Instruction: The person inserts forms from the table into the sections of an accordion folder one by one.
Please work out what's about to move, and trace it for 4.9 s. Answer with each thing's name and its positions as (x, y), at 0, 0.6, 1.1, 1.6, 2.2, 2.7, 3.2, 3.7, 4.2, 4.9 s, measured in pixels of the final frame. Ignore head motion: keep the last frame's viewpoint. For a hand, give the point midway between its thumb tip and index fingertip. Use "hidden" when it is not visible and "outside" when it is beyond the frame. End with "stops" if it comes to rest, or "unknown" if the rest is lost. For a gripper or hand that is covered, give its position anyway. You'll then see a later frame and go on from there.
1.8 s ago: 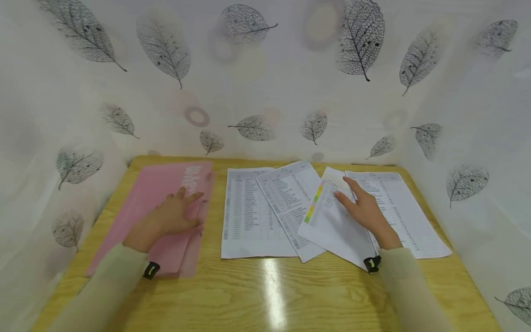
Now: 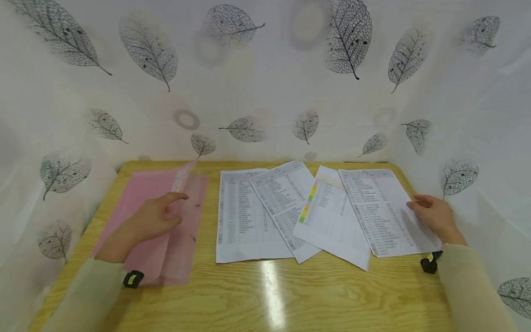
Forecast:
pink accordion folder: (151, 223) (152, 223) (150, 222) (152, 220) (152, 219) (152, 218) (154, 218) (156, 217) stops
white form with gray printed table: (383, 210) (385, 208) (384, 206) (378, 204) (373, 196) (359, 198) (345, 201) (335, 194) (307, 191) (264, 192)
left hand: (183, 207) (183, 206) (182, 200) (177, 191) (167, 183) (161, 178) (156, 176) (159, 177) (160, 175) (166, 177)
right hand: (414, 200) (418, 211) (418, 213) (413, 210) (405, 201) unknown

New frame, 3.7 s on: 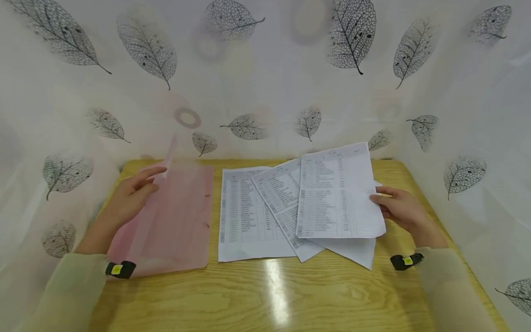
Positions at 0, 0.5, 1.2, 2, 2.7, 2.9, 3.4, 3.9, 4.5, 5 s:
white form with gray printed table: (338, 193) (309, 190) (264, 190) (232, 191) (221, 191) (217, 192) (210, 191) (201, 195) (192, 198) (187, 200)
left hand: (160, 176) (162, 174) (167, 176) stops
right hand: (371, 193) (341, 187) (297, 184) (268, 182) (255, 181) (252, 181) (243, 178) (232, 181) (218, 187) (209, 190)

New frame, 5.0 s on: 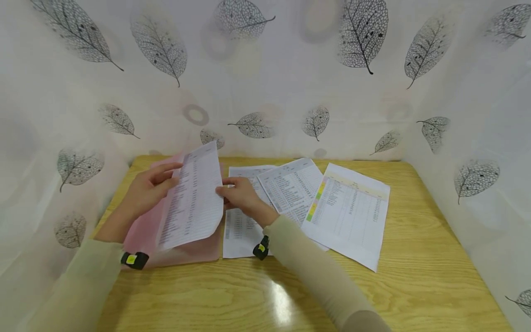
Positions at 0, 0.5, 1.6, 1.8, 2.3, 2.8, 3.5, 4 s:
white form with gray printed table: (194, 196) (191, 197) (192, 195) (191, 195) (188, 196) (186, 196) (186, 201) (184, 202)
right hand: (216, 187) (210, 190) (213, 187) (212, 187) (203, 191) (199, 191) (196, 195) (197, 199)

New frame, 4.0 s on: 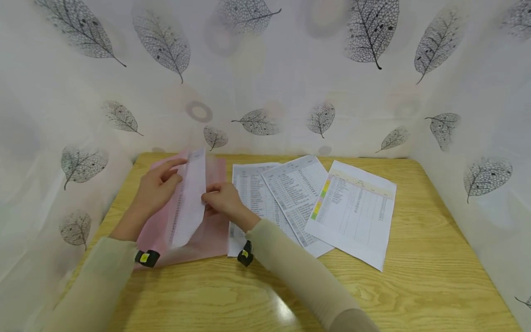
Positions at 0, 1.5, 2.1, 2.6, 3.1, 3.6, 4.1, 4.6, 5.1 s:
right hand: (201, 197) (333, 186) (377, 191) (397, 198) (398, 201) (392, 202) (393, 201) (392, 197) (388, 197)

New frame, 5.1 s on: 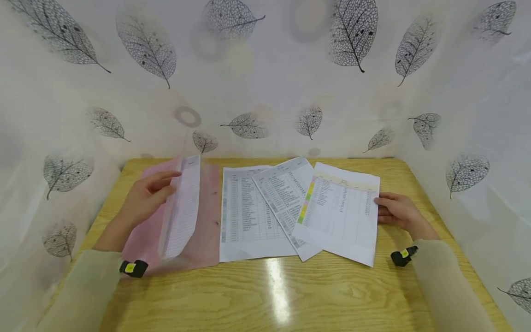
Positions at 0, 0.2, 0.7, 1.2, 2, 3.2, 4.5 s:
white form with yellow-green stripe: (339, 210) (337, 211) (336, 208) (325, 202) (300, 202) (266, 196) (246, 199)
right hand: (376, 196) (374, 197) (371, 196) (361, 192) (335, 188) (302, 179) (281, 180)

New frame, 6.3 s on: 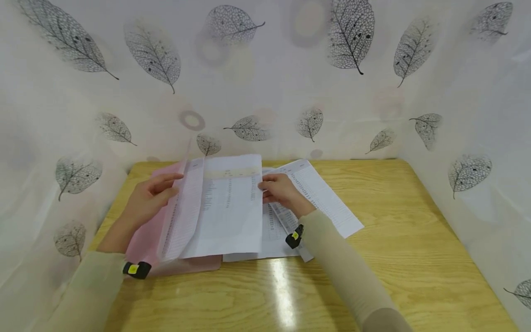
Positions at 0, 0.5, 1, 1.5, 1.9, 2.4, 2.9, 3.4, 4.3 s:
white form with yellow-green stripe: (223, 204) (222, 205) (218, 204) (220, 204) (212, 206) (206, 208) (203, 211) (202, 208) (200, 213)
right hand: (257, 184) (257, 184) (253, 182) (253, 182) (244, 185) (238, 188) (232, 191) (229, 189) (219, 194)

